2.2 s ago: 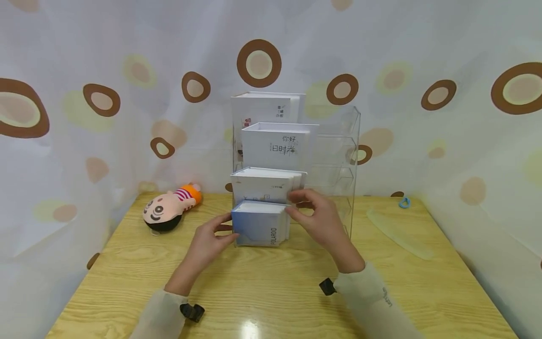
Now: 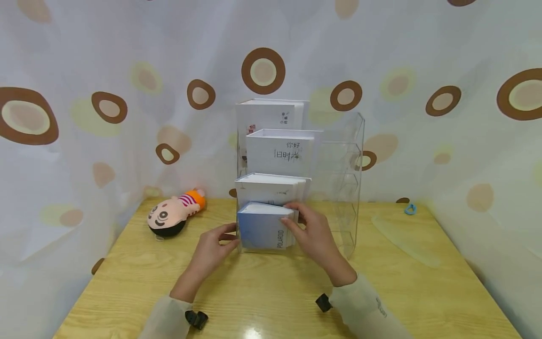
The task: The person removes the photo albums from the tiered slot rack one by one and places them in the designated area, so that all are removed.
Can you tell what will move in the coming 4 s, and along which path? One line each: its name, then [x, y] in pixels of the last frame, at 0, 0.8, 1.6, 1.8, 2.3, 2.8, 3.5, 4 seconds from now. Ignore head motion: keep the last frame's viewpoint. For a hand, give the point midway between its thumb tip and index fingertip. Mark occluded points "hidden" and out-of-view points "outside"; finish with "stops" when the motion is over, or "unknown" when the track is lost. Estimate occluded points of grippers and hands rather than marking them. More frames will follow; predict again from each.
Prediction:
blue and white Polaroid photo album: [266, 229] [267, 227] [269, 225] [269, 226] [270, 224] [271, 223] [274, 224] [270, 244]
right hand: [288, 212] [289, 212] [291, 211] [291, 211] [292, 210] [295, 210] [300, 211] [295, 225]

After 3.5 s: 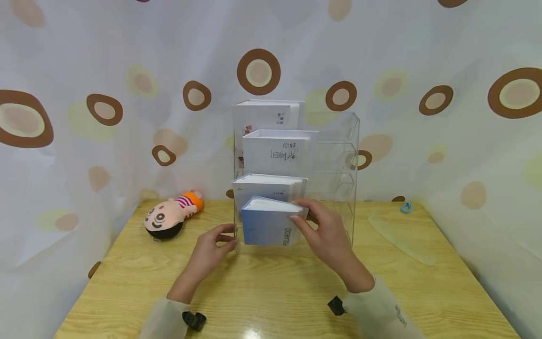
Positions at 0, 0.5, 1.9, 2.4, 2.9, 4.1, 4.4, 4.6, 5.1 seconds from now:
blue and white Polaroid photo album: [271, 224] [267, 244] [256, 285] [253, 294] [250, 300] stops
right hand: [297, 210] [292, 225] [279, 250] [277, 257] [272, 264] stops

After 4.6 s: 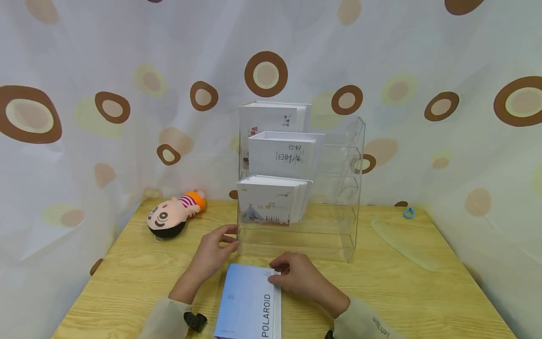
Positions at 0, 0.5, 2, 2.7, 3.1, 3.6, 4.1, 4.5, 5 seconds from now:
right hand: [276, 269] [276, 269] [288, 239] [312, 208] [317, 195] [307, 189] [300, 188] [296, 187] [295, 185]

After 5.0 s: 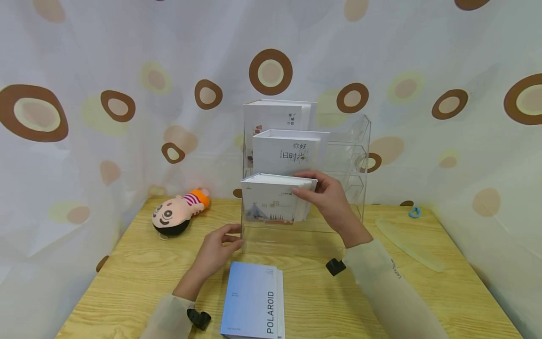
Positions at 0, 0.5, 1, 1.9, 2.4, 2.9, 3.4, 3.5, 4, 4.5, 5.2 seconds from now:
white photo album with tent illustration: [277, 200] [277, 199] [278, 199] [277, 194] [276, 190] [282, 188] [287, 189] [289, 189] [299, 197] [307, 215] [315, 238]
right hand: [299, 184] [298, 183] [298, 183] [299, 173] [299, 169] [306, 168] [310, 168] [312, 169] [325, 176] [331, 193] [338, 216]

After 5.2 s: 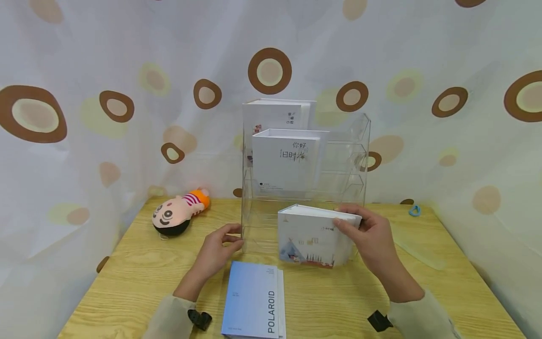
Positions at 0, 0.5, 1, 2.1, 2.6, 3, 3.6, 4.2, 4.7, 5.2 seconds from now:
white photo album with tent illustration: [315, 237] [324, 255] [326, 265] [323, 280] [320, 287] [318, 292] [314, 298] [313, 302] stops
right hand: [338, 215] [344, 228] [347, 231] [342, 237] [336, 245] [330, 249] [323, 256] [321, 263] [322, 266] [322, 267]

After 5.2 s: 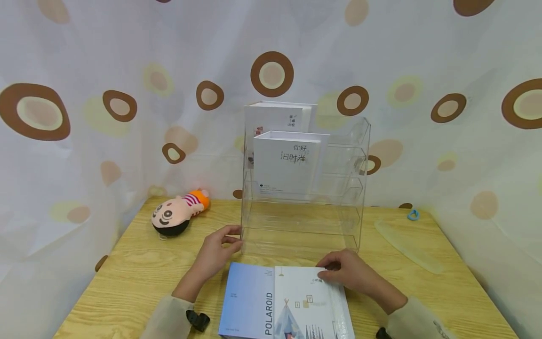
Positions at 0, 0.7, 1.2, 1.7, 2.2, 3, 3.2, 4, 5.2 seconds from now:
right hand: [321, 269] [321, 268] [321, 268] [321, 269] [321, 267] [323, 237] [327, 221] [331, 170] [319, 150]

